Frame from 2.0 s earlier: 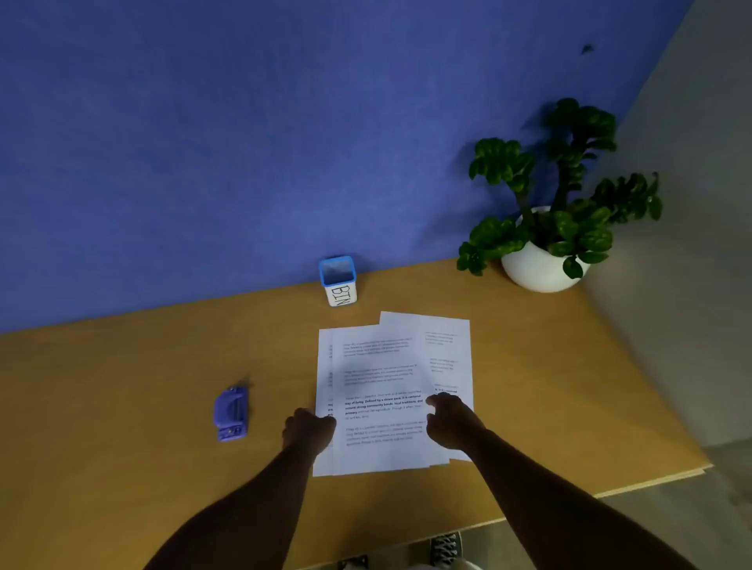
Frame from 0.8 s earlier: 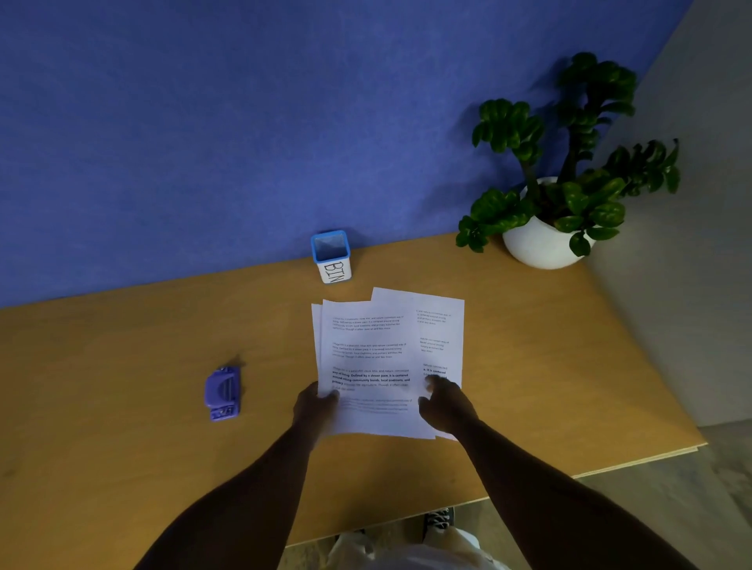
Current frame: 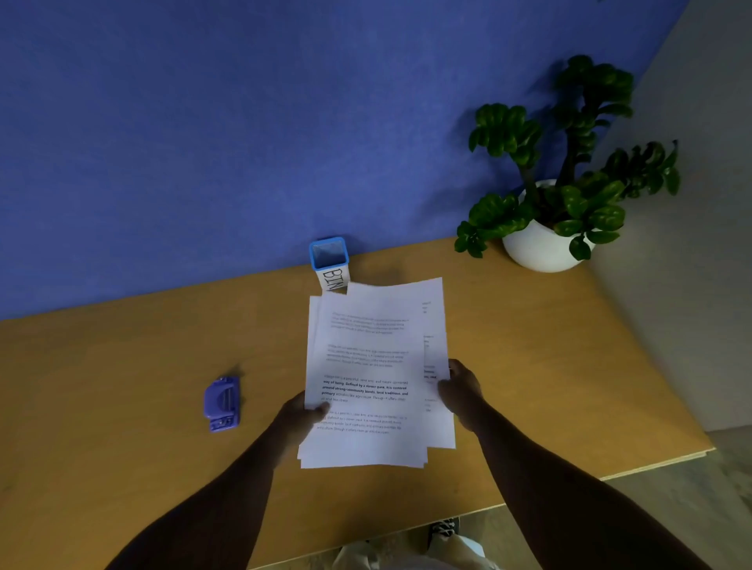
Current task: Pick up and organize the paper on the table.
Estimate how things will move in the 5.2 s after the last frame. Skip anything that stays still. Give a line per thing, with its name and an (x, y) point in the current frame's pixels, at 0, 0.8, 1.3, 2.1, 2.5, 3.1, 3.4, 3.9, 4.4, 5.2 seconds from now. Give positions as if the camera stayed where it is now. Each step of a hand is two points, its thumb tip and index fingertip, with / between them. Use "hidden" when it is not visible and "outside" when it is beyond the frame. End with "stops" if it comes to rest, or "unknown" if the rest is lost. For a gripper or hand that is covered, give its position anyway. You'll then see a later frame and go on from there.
stack of printed white paper: (376, 376) (376, 391) (379, 391) (370, 341) (367, 309) (369, 329) (370, 329) (395, 294) (384, 284) (367, 308)
left hand: (331, 408)/(330, 397) (341, 402)/(331, 399) (345, 398)/(342, 394) (339, 372)/(335, 357) (346, 336)/(337, 317) (349, 348)/(341, 327) (344, 345)/(339, 330) (330, 318)/(315, 306) (336, 317)/(328, 302) (317, 334)/(311, 323)
right hand: (445, 386)/(434, 367) (434, 402)/(425, 381) (429, 396)/(430, 392) (418, 364)/(412, 344) (414, 328)/(415, 304) (412, 340)/(414, 319) (419, 333)/(417, 317) (428, 317)/(428, 299) (402, 328)/(405, 309) (429, 334)/(431, 320)

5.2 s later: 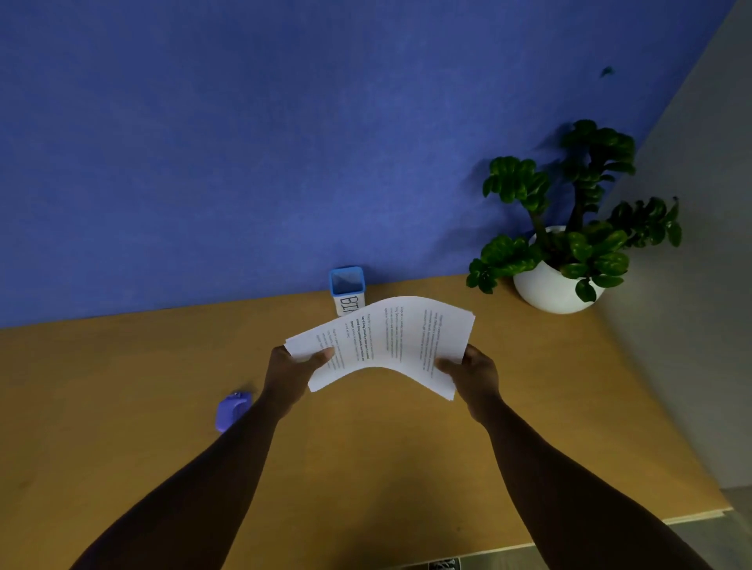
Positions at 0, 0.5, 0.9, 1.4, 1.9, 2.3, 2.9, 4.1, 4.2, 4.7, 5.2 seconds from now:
stack of printed white paper: (381, 334) (384, 356) (382, 363) (390, 352) (390, 315) (370, 312) (394, 358) (401, 336) (409, 323) (400, 312) (381, 343)
left hand: (332, 355)/(327, 344) (329, 362)/(324, 358) (323, 377)/(316, 370) (320, 348)/(317, 338) (341, 338)/(340, 336) (344, 328)/(342, 318) (361, 353)/(360, 339) (344, 352)/(344, 347) (341, 347)/(338, 345) (346, 349)/(341, 338) (328, 357)/(325, 349)
right hand: (438, 363)/(441, 349) (446, 368)/(451, 355) (450, 374)/(452, 361) (459, 357)/(458, 351) (445, 354)/(447, 338) (432, 374)/(438, 357) (429, 379)/(430, 364) (433, 352)/(436, 342) (432, 349)/(434, 336) (418, 355)/(421, 339) (458, 350)/(464, 343)

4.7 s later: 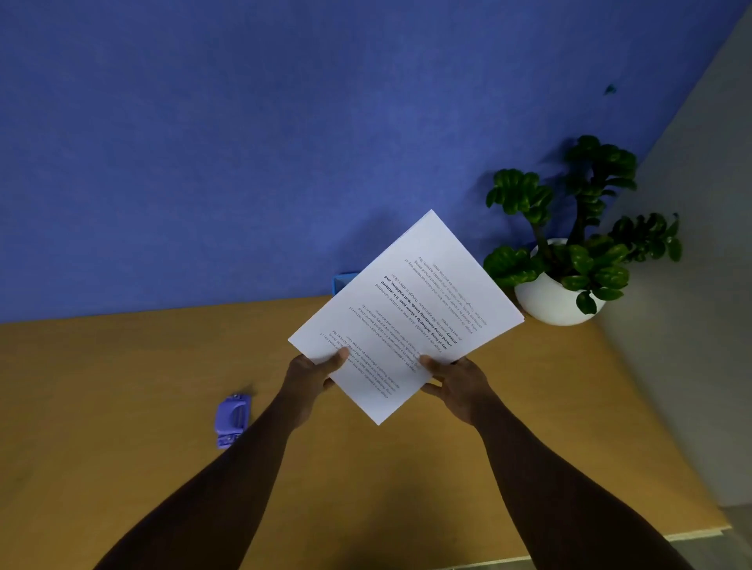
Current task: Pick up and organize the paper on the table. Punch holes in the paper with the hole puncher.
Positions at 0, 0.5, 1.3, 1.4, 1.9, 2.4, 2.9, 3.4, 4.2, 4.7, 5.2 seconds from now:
stack of printed white paper: (402, 319) (382, 349) (387, 368) (390, 369) (390, 367) (398, 358) (400, 346) (384, 325) (379, 356) (388, 387) (393, 404)
left hand: (347, 354)/(343, 343) (329, 362)/(327, 354) (338, 378)/(333, 371) (337, 378)/(333, 372) (333, 383)/(329, 374) (327, 341)/(324, 333) (324, 342)/(316, 334) (352, 342)/(348, 330) (342, 352)/(344, 344) (357, 372)/(359, 365) (330, 383)/(334, 378)
right hand: (418, 362)/(422, 346) (459, 358)/(464, 351) (453, 387)/(456, 368) (454, 383)/(458, 368) (452, 381)/(456, 370) (461, 366)/(462, 358) (457, 369)/(459, 354) (433, 376)/(437, 356) (439, 376)/(442, 369) (429, 386)/(427, 374) (433, 395)/(433, 382)

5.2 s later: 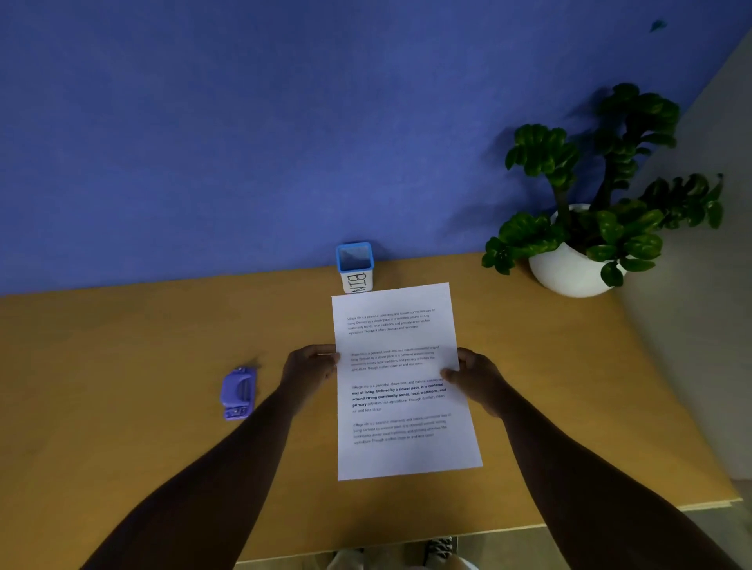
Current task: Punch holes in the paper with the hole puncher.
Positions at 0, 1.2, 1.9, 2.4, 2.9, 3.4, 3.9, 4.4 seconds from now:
stack of printed white paper: (401, 378) (382, 388) (369, 381) (376, 381) (375, 381) (376, 384) stops
purple hole puncher: (239, 393) (238, 389) (280, 383) (310, 378) (318, 379) stops
left hand: (336, 358)/(339, 353) (221, 383)/(227, 398) unknown
right hand: (442, 370)/(441, 356) (419, 384)/(421, 371) (408, 378)/(408, 367) (413, 377)/(414, 365) (412, 378)/(414, 366) (412, 379)/(413, 367) (411, 380)/(413, 368) (417, 367)/(425, 361)

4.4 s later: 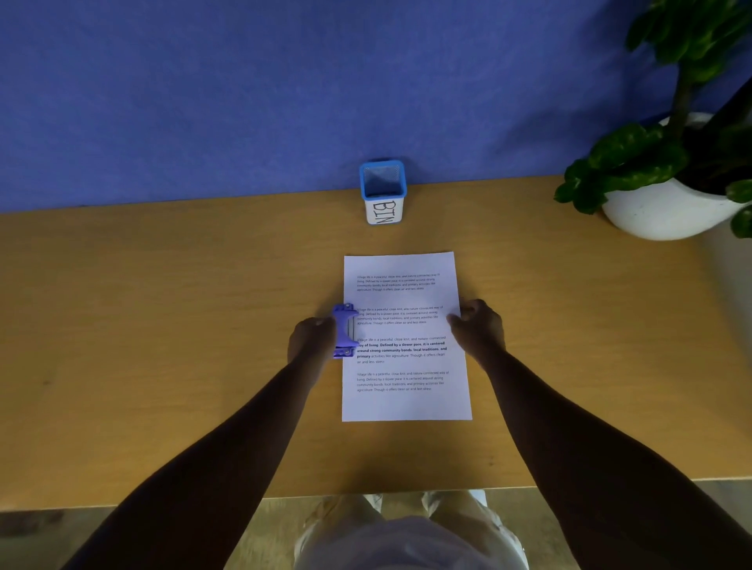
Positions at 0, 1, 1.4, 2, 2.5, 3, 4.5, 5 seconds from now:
stack of printed white paper: (403, 334) (403, 332) (403, 332) (403, 332) (403, 332) (403, 335) (427, 339) (424, 328)
purple hole puncher: (344, 330) (340, 319) (340, 317) (337, 330) (335, 343) (365, 376) stops
left hand: (326, 321)/(330, 331) (349, 322)/(340, 322) (347, 320)/(330, 319) (347, 318)/(324, 323) (352, 321)/(330, 329) (353, 366)/(324, 360) (391, 371)/(384, 358) (381, 366)/(380, 349)
right hand: (451, 315)/(461, 307) (413, 333)/(434, 299) (411, 333)/(433, 300) (410, 333)/(434, 299) (416, 338)/(439, 299) (445, 336)/(463, 317) (477, 352)/(491, 344) (484, 340)/(490, 349)

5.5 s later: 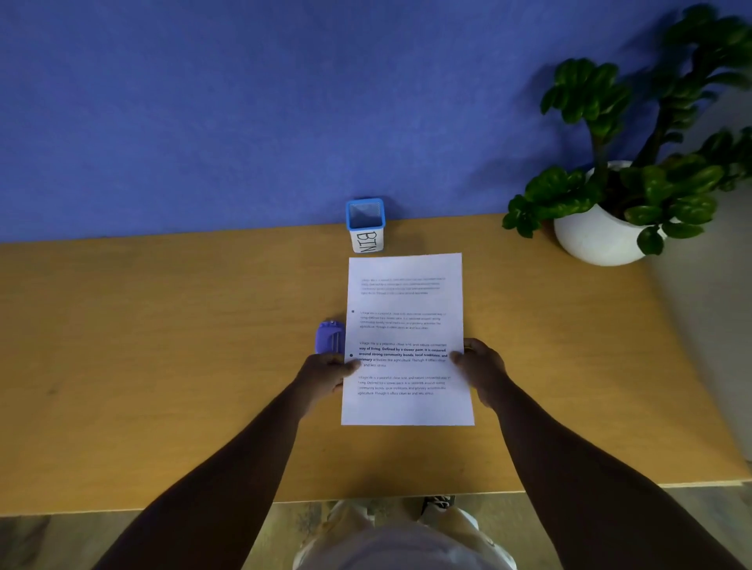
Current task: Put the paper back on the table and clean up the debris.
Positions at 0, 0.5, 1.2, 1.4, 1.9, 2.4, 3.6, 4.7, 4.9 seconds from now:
stack of printed white paper: (407, 337) (405, 337) (407, 285) (415, 270) (414, 308) (422, 314) (495, 280) stops
left hand: (359, 365)/(355, 370) (351, 318)/(353, 327) (373, 302)/(371, 302) (378, 292)/(379, 286) (377, 328)/(373, 320) (394, 336)/(390, 327) (454, 282)/(453, 282) (449, 288)/(448, 283) (431, 284)/(434, 279)
right hand: (454, 353)/(451, 347) (454, 350)/(449, 343) (450, 312)/(453, 299) (455, 300)/(460, 281) (468, 332)/(467, 312) (480, 335)/(476, 325) (555, 289)/(546, 280) (551, 294)/(551, 282) (533, 290)/(537, 275)

